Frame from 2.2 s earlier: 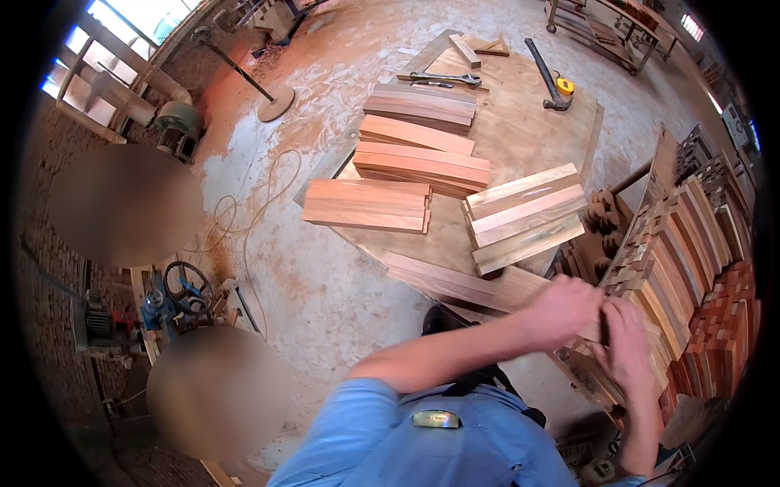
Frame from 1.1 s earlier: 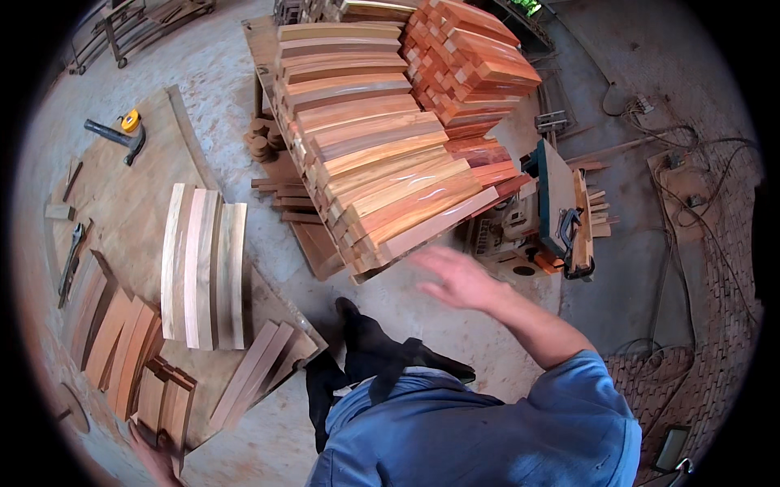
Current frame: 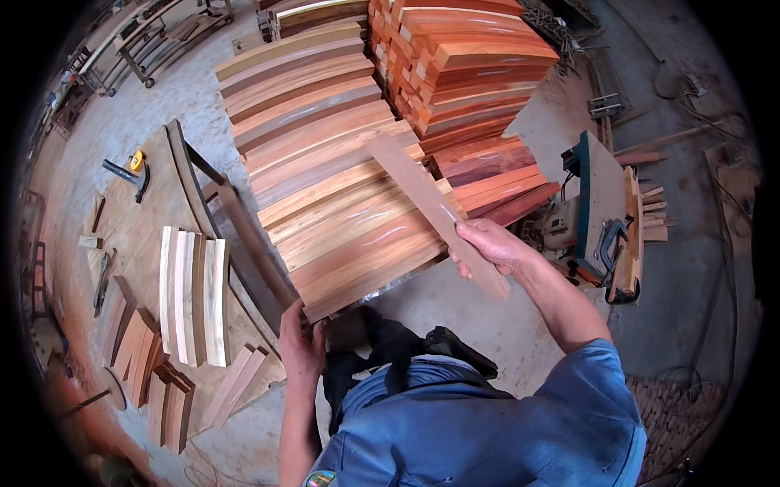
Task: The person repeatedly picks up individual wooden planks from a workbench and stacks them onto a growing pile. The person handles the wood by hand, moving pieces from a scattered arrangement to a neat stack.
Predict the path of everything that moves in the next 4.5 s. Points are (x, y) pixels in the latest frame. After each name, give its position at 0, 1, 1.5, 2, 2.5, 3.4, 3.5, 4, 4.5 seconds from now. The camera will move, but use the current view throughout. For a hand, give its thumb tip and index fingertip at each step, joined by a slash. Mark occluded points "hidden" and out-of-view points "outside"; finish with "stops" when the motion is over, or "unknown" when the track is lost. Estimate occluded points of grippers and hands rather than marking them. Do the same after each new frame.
pinkish-brown wooden plank: (436, 212) (387, 266) stops
bunch of pale yellow planks: (347, 223) (347, 223) (354, 213) (361, 211) (359, 217) (230, 301) (227, 317) (228, 316) (223, 302)
left hand: (322, 324)/(303, 300) (306, 311)/(284, 287) (276, 247)/(274, 240) (278, 250)/(281, 253) (289, 255)/(279, 241) (206, 371)/(202, 362) (215, 387)/(214, 372) (224, 377)/(230, 370) (228, 365)/(228, 367)
right hand: (454, 229)/(447, 244) (420, 220)/(425, 191) (424, 173)/(423, 170) (441, 172)/(439, 164) (438, 173)/(436, 167) (257, 215)/(254, 208) (228, 244)/(227, 235) (211, 245)/(222, 239) (200, 237)/(217, 227)

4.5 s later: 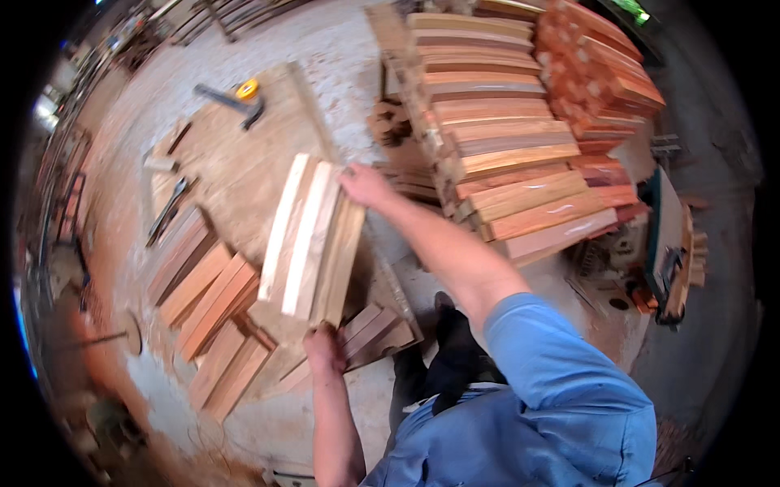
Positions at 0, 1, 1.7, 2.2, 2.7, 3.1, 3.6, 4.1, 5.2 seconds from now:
orange-tan plank with chalk mark: hidden (505, 204) (515, 192) (534, 164) (469, 191) (406, 217) (368, 233) (366, 232) (327, 257)
olive-tan wooden plank: hidden (512, 218) (522, 205) (542, 178) (485, 205) (426, 222) (396, 229) (384, 232) (371, 269)
left hand: (328, 324)/(328, 327) (439, 230)/(424, 223) (459, 197)/(458, 205) (464, 209)/(434, 187) (387, 300)/(355, 276) (389, 340)/(383, 302) (392, 350)/(416, 308) (391, 297)/(386, 284) (364, 321)/(356, 320)
right hand: (335, 176)/(348, 173) (570, 173)/(568, 180) (582, 167)/(574, 166) (618, 151)/(616, 134) (583, 126)/(577, 104) (449, 94)/(440, 85) (392, 218)/(367, 225) (377, 234)/(362, 225) (371, 263)/(371, 261)

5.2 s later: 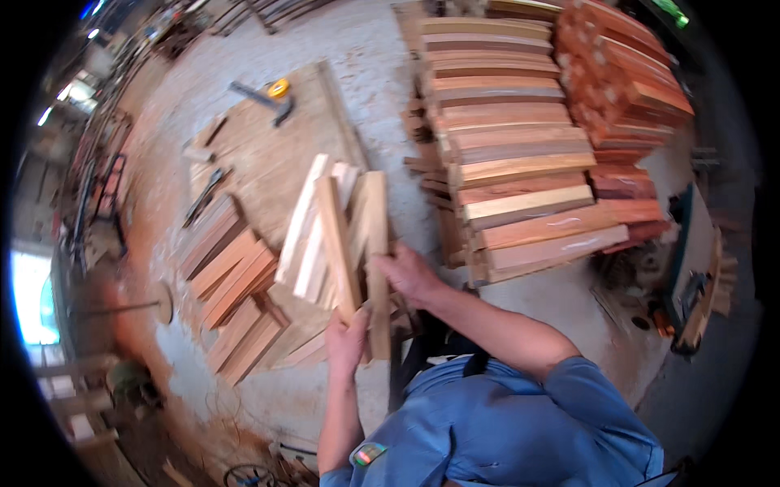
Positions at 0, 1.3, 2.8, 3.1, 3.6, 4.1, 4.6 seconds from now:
orange-tan plank with chalk mark: (339, 250) (414, 140) (407, 146) (432, 146) (420, 147) (387, 184) (417, 176)
olive-tan wooden plank: (378, 264) (572, 186) (593, 183) stops
gray-brown wooden plank: (524, 151) (524, 151) (549, 170) (558, 179) (585, 171) stops
tan wooden plank: hidden hidden (521, 153) (521, 153) (519, 154) (490, 122) (444, 163)
left hand: (362, 311)/(357, 309) (438, 227)/(431, 216) (453, 200)/(440, 189) (462, 219)/(450, 208) (447, 210)/(437, 209) (390, 220)/(404, 228) (438, 207)/(443, 210)
right hand: (373, 259)/(376, 257) (597, 165)/(592, 158) (595, 170)/(591, 160) (591, 182)/(591, 172) (577, 159)/(576, 148) (528, 133)/(528, 132) (459, 158)/(447, 179)

